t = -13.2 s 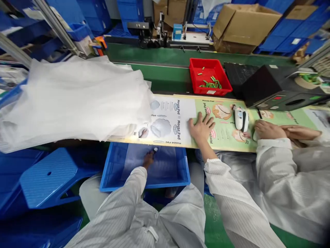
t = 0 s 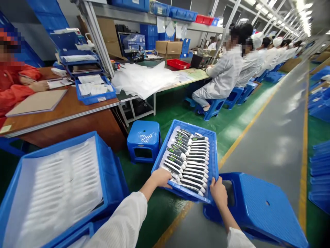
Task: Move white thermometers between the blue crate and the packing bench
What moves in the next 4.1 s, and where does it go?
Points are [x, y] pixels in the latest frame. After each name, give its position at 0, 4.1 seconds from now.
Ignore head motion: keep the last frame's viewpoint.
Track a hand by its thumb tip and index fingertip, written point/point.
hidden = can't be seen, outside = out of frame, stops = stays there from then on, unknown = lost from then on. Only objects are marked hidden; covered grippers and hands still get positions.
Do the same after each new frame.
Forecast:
blue crate of white thermometers: [187, 160] [195, 104]
left hand: [171, 188]/[168, 181] [131, 185]/[121, 196]

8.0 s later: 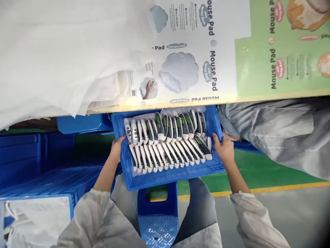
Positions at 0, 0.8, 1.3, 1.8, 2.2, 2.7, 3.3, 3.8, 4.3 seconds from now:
blue crate of white thermometers: [168, 146] [176, 141] [175, 136] [172, 135] [172, 132] [169, 133] [172, 132] stops
blue plastic stool: [158, 217] [169, 199] [171, 195] [173, 191] [175, 187] stops
left hand: [126, 135]/[126, 135] [130, 115]/[126, 112] [129, 113]/[126, 112] unknown
right hand: [217, 133]/[217, 134] [162, 182]/[166, 185] [215, 145]/[217, 137] [221, 129]/[222, 129] [220, 117]/[222, 118] unknown

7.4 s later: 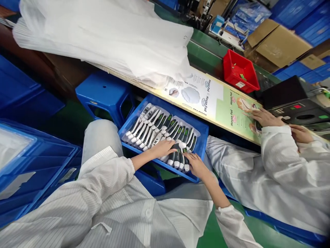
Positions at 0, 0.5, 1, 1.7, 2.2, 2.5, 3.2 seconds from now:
white thermometer: [187, 163] [188, 149] [183, 144] [215, 99] [254, 110] [264, 119] hidden
white thermometer: hidden [171, 143] [176, 138] [210, 100] [249, 110] [258, 118] hidden
left hand: [178, 150]/[178, 146] [175, 137]/[174, 146] [175, 135]/[176, 140] [171, 156]/[173, 152] [165, 153]/[173, 151] [164, 154]/[174, 152] [174, 139]/[174, 138]
right hand: [190, 167]/[182, 157] [195, 145]/[189, 145] [174, 142]/[177, 143] [207, 99]/[226, 94] [249, 114]/[259, 110] [235, 123]/[241, 117] [175, 154]/[178, 150]

